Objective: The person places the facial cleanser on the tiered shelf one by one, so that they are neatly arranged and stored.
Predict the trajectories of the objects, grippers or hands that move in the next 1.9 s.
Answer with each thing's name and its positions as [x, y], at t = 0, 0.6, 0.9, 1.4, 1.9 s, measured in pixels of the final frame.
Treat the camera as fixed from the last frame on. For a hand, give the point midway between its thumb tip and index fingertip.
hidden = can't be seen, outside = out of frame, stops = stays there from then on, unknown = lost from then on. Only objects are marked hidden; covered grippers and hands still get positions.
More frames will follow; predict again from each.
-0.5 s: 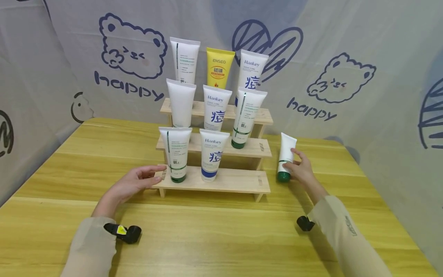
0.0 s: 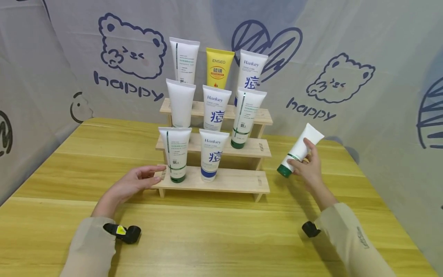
white facial cleanser tube with green cap: [299, 151] [299, 145] [295, 144] [274, 147] hidden
right hand: [290, 149] [293, 144] [287, 145] [264, 150] unknown

